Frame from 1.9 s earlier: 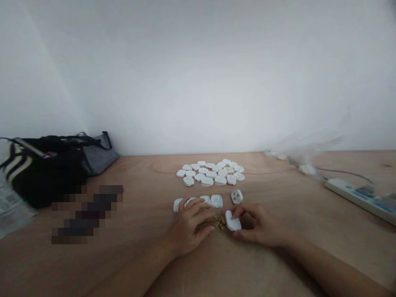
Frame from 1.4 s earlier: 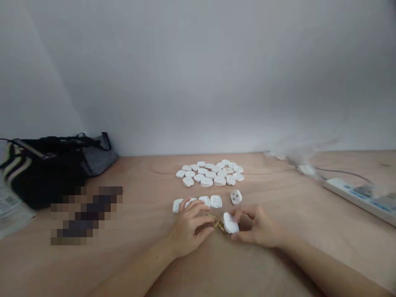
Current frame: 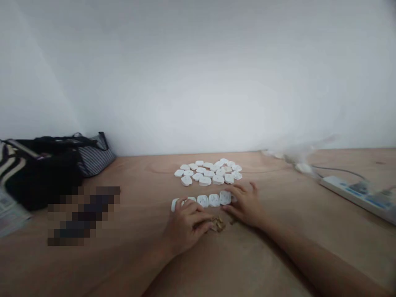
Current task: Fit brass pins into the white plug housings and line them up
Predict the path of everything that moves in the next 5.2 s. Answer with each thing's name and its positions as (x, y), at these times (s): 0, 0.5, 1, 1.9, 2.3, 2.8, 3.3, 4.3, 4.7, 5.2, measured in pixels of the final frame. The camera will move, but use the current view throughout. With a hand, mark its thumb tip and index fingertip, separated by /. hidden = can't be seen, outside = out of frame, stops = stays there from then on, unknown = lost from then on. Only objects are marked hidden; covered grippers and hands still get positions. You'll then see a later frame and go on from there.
white plug housing: (235, 197) (236, 195) (241, 202) (233, 215) (235, 211) (240, 198) stops
white plug housing: (176, 205) (176, 205) (176, 205) (176, 205) (176, 205) (176, 205) (176, 205) (182, 205) (214, 225) (219, 224)
left hand: (212, 223)/(214, 219) (191, 206)/(191, 195) (197, 212)/(197, 199) (197, 210)/(200, 200) (197, 211)/(200, 201) (207, 236)/(207, 206) unknown
right hand: (225, 207)/(224, 192) (235, 203)/(234, 192) (239, 213)/(239, 201) (234, 231)/(233, 212) (236, 223)/(231, 199) (240, 204)/(243, 197) (244, 203)/(240, 194) (230, 225)/(223, 202) (216, 245)/(210, 211) (219, 237)/(216, 216)

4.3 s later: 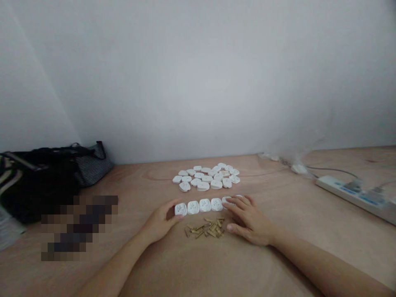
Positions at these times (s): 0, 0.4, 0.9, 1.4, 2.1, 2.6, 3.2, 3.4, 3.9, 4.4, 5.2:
white plug housing: (181, 210) (211, 226) (216, 226) (216, 228) stops
small brass pin: hidden hidden (193, 231) (193, 230) (206, 224) (212, 229) (213, 228) (213, 227) (212, 228) stops
small brass pin: hidden hidden hidden hidden hidden hidden hidden hidden (194, 229) (189, 213) (208, 220)
left hand: (183, 214)/(182, 199) (212, 240)/(210, 209) (193, 235)/(193, 232) (191, 234)/(189, 237) (205, 228)/(212, 224) (209, 232)/(216, 231) (209, 237)/(220, 232) (206, 230)/(213, 221) (191, 227)/(198, 224) (189, 213)/(195, 210) (207, 220)/(208, 218)
right hand: (229, 229)/(222, 206) (216, 250)/(209, 215) (218, 241)/(215, 220) (219, 245)/(213, 222) (219, 245)/(214, 224) (218, 247)/(213, 225) (218, 247)/(213, 225) (218, 245)/(213, 220) (218, 246)/(213, 220) (219, 245)/(214, 220) (215, 247)/(210, 221)

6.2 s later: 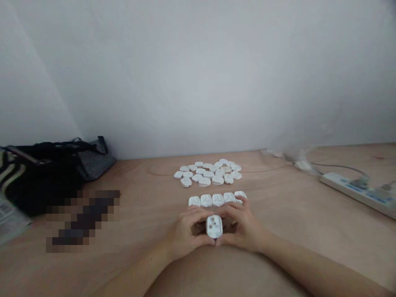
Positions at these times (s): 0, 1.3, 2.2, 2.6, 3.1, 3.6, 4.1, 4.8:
white plug housing: (214, 226) (213, 222) (213, 222) (183, 202) stops
white plug housing: (194, 202) (194, 202) (194, 202) (194, 202) (194, 202) (196, 201) (217, 225) (219, 221)
left hand: (217, 243)/(219, 217) (213, 233)/(214, 216) (215, 233)/(216, 211) (185, 211)/(188, 196) (185, 212)/(185, 190) (194, 207)/(201, 185) (212, 237)/(217, 203) (199, 221)/(203, 226)
right hand: (215, 248)/(215, 219) (222, 219)/(219, 221) (215, 232)/(210, 217) (220, 224)/(218, 216) (221, 224)/(219, 215) (222, 225)/(218, 216) (218, 246)/(209, 212) (220, 236)/(215, 215)

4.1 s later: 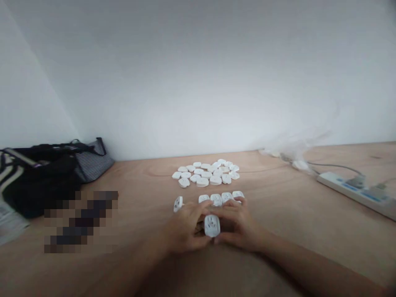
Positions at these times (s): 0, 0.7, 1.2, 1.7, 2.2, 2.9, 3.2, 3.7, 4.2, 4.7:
small brass pin: hidden (200, 224) (206, 220) (209, 225) (212, 223) (211, 224) stops
small brass pin: hidden hidden hidden hidden (200, 226) (198, 215) (205, 218) (209, 219) stops
left hand: (208, 238)/(214, 203) (195, 221)/(199, 226) (201, 222)/(208, 224) (203, 230)/(213, 232) (198, 221)/(200, 223) (196, 215)/(202, 212) (204, 217)/(208, 215) (208, 221)/(212, 218) (210, 220)/(213, 218) (215, 245)/(213, 213)
right hand: (214, 246)/(205, 213) (216, 236)/(211, 216) (217, 236)/(211, 215) (216, 238)/(212, 220) (217, 236)/(212, 218) (217, 236)/(211, 217) (216, 242)/(208, 220) (215, 244)/(208, 220) (214, 244)/(208, 219) (215, 241)/(208, 215)

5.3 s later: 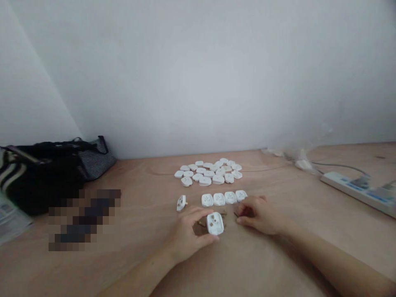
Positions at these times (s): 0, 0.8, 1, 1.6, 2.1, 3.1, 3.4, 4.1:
white plug housing: (215, 224) (216, 224) (217, 225) (218, 222) (217, 215) (192, 200) stops
white plug housing: (207, 200) (207, 200) (207, 200) (207, 200) (207, 200) (207, 199) (208, 198) (222, 224)
small brass pin: (211, 224) (213, 225) (214, 226) (214, 223) (213, 215) hidden hidden hidden
small brass pin: (213, 218) (214, 218) (215, 220) (215, 218) (215, 210) hidden hidden hidden
small brass pin: (236, 215) (222, 224) (221, 225) (220, 222) (220, 214) hidden hidden hidden
small brass pin: hidden hidden hidden hidden hidden (201, 223) (202, 223) (218, 223)
left hand: (217, 239)/(216, 213) (219, 237)/(218, 215) (223, 240)/(220, 216) (222, 237)/(219, 214) (206, 222)/(199, 195) (197, 221)/(199, 220) (201, 222)/(202, 226) (214, 225)/(220, 228)
right hand: (240, 220)/(243, 219) (223, 226)/(229, 229) (222, 226)/(223, 214) (224, 244)/(218, 211) (219, 228)/(217, 208) (207, 210)/(205, 197) (208, 208)/(208, 194) (221, 239)/(219, 219)

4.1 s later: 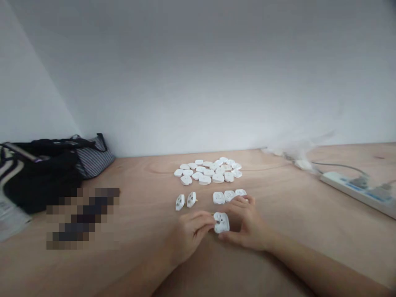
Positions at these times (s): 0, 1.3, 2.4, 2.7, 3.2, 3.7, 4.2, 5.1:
white plug housing: (222, 223) (224, 218) (218, 225) (217, 226) (217, 226) (217, 224) (214, 223) (212, 224)
small brass pin: (217, 222) (221, 217) (215, 226) (213, 227) (214, 227) (213, 225) (210, 224) (209, 225)
small brass pin: hidden (210, 227) (210, 216) (215, 217) (215, 220) (215, 219) (211, 218) (210, 218)
left hand: (213, 224)/(219, 227) (206, 227)/(212, 229) (207, 215)/(213, 216) (210, 217)/(215, 218) (211, 220)/(217, 219) (218, 240)/(217, 206) (215, 236)/(217, 215) (214, 238)/(215, 216)
right hand: (220, 238)/(218, 218) (222, 230)/(221, 211) (218, 244)/(215, 220) (217, 244)/(213, 220) (217, 243)/(213, 220) (218, 243)/(217, 211) (222, 248)/(220, 212) (228, 212)/(221, 213)

